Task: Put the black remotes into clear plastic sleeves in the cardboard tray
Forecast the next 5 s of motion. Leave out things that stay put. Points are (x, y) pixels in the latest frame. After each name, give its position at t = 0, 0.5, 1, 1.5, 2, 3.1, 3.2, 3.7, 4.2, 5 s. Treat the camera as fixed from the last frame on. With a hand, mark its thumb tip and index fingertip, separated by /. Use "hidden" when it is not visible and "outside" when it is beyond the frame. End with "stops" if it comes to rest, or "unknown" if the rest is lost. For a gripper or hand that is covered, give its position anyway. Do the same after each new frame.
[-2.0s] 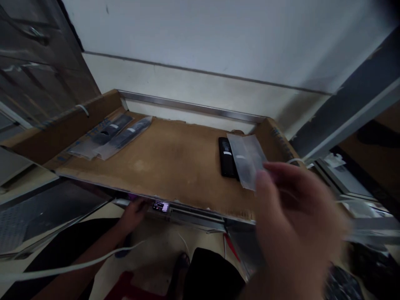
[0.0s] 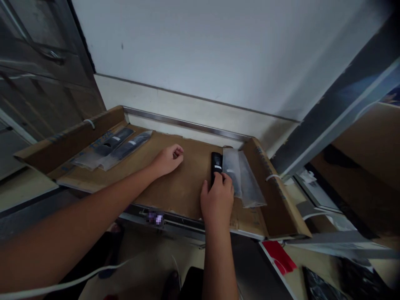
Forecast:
black remote: (216, 167) (195, 174) (233, 173) (222, 173) (221, 181) (213, 200) (213, 200) (211, 198) (207, 197) (208, 200)
clear plastic sleeve: (232, 170) (201, 169) (190, 173) (183, 158) (183, 157) (177, 153) (176, 153) (178, 152) (177, 150) (192, 153)
left hand: (181, 156)/(182, 153) (182, 153)/(181, 152) (183, 153)/(180, 152) (198, 181)/(202, 169) (194, 182)/(194, 180) (195, 170)/(194, 173) (196, 170)/(195, 173) (194, 172)/(198, 172) (194, 169)/(198, 169) (197, 170)/(206, 170)
right hand: (210, 182)/(214, 172) (197, 187)/(205, 176) (215, 175)/(221, 174) (209, 175)/(215, 177) (214, 177)/(216, 181) (207, 189)/(209, 196) (206, 189)/(208, 197) (206, 188)/(208, 197) (202, 189)/(200, 186) (200, 196)/(204, 169)

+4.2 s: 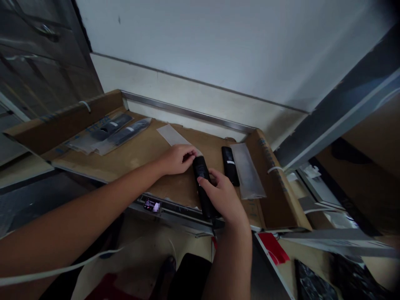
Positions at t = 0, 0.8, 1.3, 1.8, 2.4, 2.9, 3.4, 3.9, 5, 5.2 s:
black remote: (205, 187) (205, 191) (206, 186) (205, 184) (204, 176) (204, 169) (204, 166) (204, 163) stops
clear plastic sleeve: (177, 140) (192, 144) (195, 143) (195, 144) (197, 145) (197, 143) (197, 141) (196, 141) (195, 144) (197, 145)
left hand: (193, 158)/(197, 159) (196, 159)/(206, 160) (193, 163)/(200, 159) (193, 165)/(200, 160) (193, 165)/(200, 161) (194, 163)/(200, 160) (194, 165)/(201, 162) (195, 163)/(201, 160) stops
right hand: (200, 178)/(199, 176) (198, 184)/(203, 158) (200, 177)/(206, 163) (199, 176)/(208, 166) (198, 172)/(208, 164) (198, 168)/(209, 163) (199, 169)/(208, 159) (203, 166)/(210, 158) (209, 171)/(212, 159) (207, 169)/(212, 160)

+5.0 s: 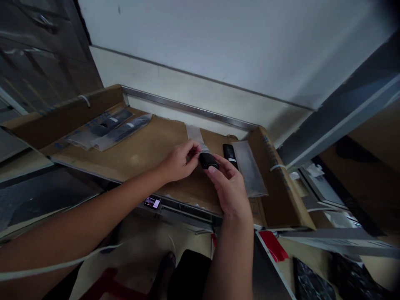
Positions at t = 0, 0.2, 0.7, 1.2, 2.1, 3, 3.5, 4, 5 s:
black remote: (207, 159) (207, 159) (197, 150) (195, 152) (158, 136) (137, 129) stops
black remote: (231, 160) (231, 160) (231, 160) (231, 160) (231, 160) (231, 160) (231, 160) (229, 158) (208, 148)
clear plastic sleeve: (197, 140) (199, 141) (198, 151) (196, 155) (157, 142) (131, 134) stops
clear plastic sleeve: (249, 167) (249, 167) (249, 167) (249, 167) (249, 167) (249, 167) (249, 167) (248, 166) (156, 156)
left hand: (198, 157)/(200, 154) (199, 160)/(200, 156) (202, 169)/(204, 169) (196, 169)/(193, 169) (168, 131)/(159, 123) unknown
right hand: (210, 167)/(214, 156) (208, 166)/(213, 157) (206, 163)/(214, 158) (207, 162)/(211, 161) (203, 173)/(206, 161) (204, 163)/(205, 165) (206, 164)/(207, 170) (216, 169)/(230, 161) (188, 145)/(193, 149)

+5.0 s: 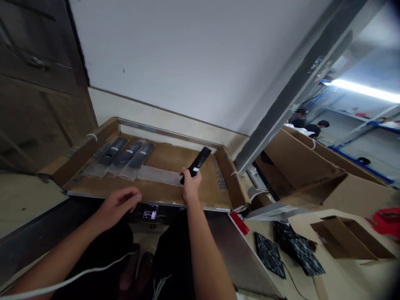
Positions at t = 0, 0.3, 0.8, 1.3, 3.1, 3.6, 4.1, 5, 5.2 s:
black remote: (196, 166) (208, 170) (203, 170) (192, 209) (183, 181) (184, 183) (184, 181) (186, 178) (187, 178)
clear plastic sleeve: (159, 176) (176, 174) (176, 171) (173, 166) (183, 159) (183, 161) stops
left hand: (142, 197)/(137, 206) (174, 174)/(173, 176) (182, 176)/(177, 172) (180, 187)/(179, 188) unknown
right hand: (185, 167)/(187, 169) (199, 173)/(201, 175) (193, 171)/(199, 174) (185, 205)/(187, 210) (181, 182)/(187, 171) (180, 182)/(187, 171) (181, 182)/(187, 171) (184, 181)/(189, 176) (186, 180)/(189, 179)

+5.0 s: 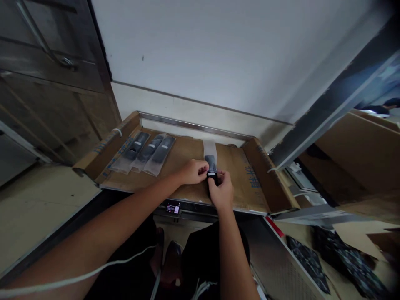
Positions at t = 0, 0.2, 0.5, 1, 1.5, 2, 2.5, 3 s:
black remote: (211, 174) (212, 174) (212, 173) (210, 172) (207, 163) (203, 158) (201, 160) (203, 162)
clear plastic sleeve: (210, 155) (211, 155) (208, 155) (207, 155) (203, 155) (204, 160) (203, 163) (205, 164)
left hand: (205, 174)/(207, 174) (206, 176)/(208, 176) (208, 178)/(209, 179) (207, 169)/(205, 169) (208, 172)/(204, 171) (209, 178)/(205, 178) (202, 162)/(197, 159) (208, 156)/(201, 152)
right hand: (211, 178)/(216, 172) (213, 176)/(217, 175) (221, 173)/(218, 178) (209, 181)/(214, 170) (209, 173)/(215, 170) (208, 173)/(211, 171) (211, 173)/(209, 171) (216, 174)/(212, 168)

